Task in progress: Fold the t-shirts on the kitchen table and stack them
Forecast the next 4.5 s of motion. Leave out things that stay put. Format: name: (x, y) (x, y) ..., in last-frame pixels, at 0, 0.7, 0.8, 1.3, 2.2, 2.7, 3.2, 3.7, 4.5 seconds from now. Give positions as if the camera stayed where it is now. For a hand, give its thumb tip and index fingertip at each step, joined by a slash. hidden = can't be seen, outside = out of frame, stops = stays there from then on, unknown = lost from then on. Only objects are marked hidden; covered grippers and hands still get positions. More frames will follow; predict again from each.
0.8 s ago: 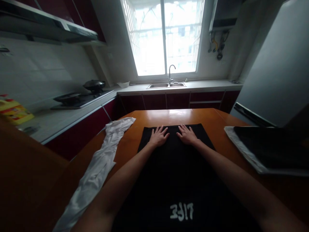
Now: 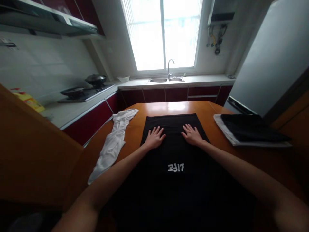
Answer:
left hand: (165, 136)/(163, 129) (175, 180)/(175, 162) (176, 192)/(176, 170) (183, 217)/(182, 182) outside outside/(154, 211) (114, 192)/(108, 195) (119, 191)/(117, 188) (150, 166)/(156, 161)
right hand: (183, 133)/(184, 127) (180, 172)/(179, 158) (181, 179)/(180, 163) (184, 192)/(180, 174) (184, 223)/(176, 194) (180, 210)/(173, 188) (157, 183)/(155, 175) (159, 185)/(153, 183) (159, 194)/(152, 193)

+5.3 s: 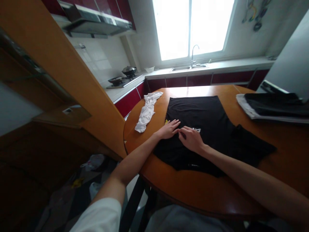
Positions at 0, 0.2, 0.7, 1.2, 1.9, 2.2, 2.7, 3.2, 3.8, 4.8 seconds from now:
left hand: (179, 129)/(182, 123) (176, 124)/(178, 119) (175, 123)/(177, 124) (178, 126)/(182, 124) (175, 123)/(174, 117) (176, 125)/(179, 119) (179, 128)/(181, 121) (180, 127)/(181, 120) (180, 127)/(181, 121) (177, 125)/(179, 120)
right hand: (180, 134)/(178, 135) (177, 139)/(172, 138) (178, 138)/(178, 141) (177, 142)/(174, 143) (177, 142)/(175, 143) (177, 141)/(175, 143) (184, 136)/(177, 137) (258, 136)/(260, 136) (206, 133)/(205, 129) (219, 152)/(216, 148)

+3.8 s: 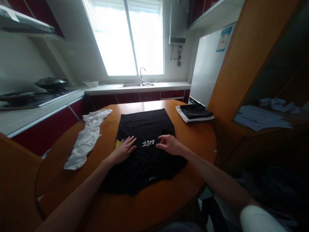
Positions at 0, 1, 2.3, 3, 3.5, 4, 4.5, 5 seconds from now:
black t-shirt with LIFE print: (147, 142) (148, 144) (149, 144) (149, 144) (149, 144) (149, 144) (150, 150) (148, 142)
left hand: (135, 146)/(137, 139) (132, 145)/(134, 138) (138, 149)/(137, 139) (132, 192)/(137, 165) (94, 198)/(121, 182) (98, 194)/(117, 182) (98, 198)/(108, 196) (108, 152)/(111, 150)
right hand: (158, 144)/(157, 141) (171, 158)/(169, 155) (161, 143)/(160, 135) (172, 176)/(163, 158) (190, 162)/(178, 161) (190, 161)/(181, 161) (192, 165)/(186, 168) (178, 131)/(177, 131)

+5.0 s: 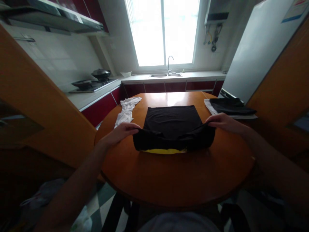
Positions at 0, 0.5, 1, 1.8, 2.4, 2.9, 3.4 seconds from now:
black t-shirt with LIFE print: (173, 130) (172, 127) stops
left hand: (140, 132)/(142, 131) (148, 125)/(147, 125) (148, 123)/(148, 123) (161, 132)/(160, 125) (170, 139)/(170, 129) (170, 140)/(170, 130) (147, 124)/(149, 123)
right hand: (207, 124)/(205, 125) (196, 121)/(196, 122) (197, 120)/(196, 121) (179, 132)/(180, 125) (175, 133)/(174, 125) (188, 126)/(191, 120) (198, 121)/(198, 121)

